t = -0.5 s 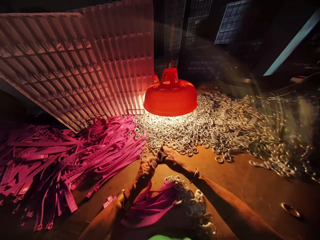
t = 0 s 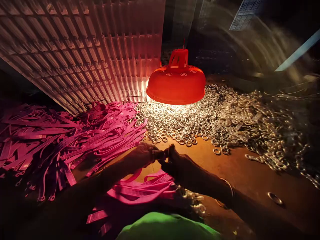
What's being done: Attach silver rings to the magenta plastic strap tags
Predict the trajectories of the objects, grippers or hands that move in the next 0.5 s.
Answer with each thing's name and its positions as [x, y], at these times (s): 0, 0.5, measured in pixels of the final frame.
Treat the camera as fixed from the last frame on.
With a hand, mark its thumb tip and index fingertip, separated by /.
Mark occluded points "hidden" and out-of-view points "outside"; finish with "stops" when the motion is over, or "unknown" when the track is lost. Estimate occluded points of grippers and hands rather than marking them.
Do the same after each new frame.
magenta plastic strap tag: [135, 175] [165, 207]
silver ring: [166, 155] [174, 213]
left hand: [168, 155]/[161, 161] [174, 208]/[168, 224]
right hand: [165, 172]/[163, 166] [168, 211]/[175, 221]

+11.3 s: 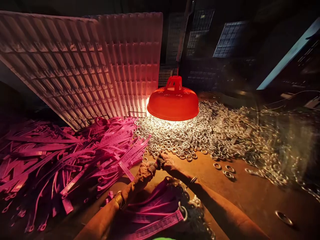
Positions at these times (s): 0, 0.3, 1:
magenta plastic strap tag: hidden [145, 171] [166, 221]
silver ring: [159, 162] [157, 161] [174, 221]
right hand: [157, 160]/[158, 163] [156, 162]/[157, 164] [166, 236]/[167, 230]

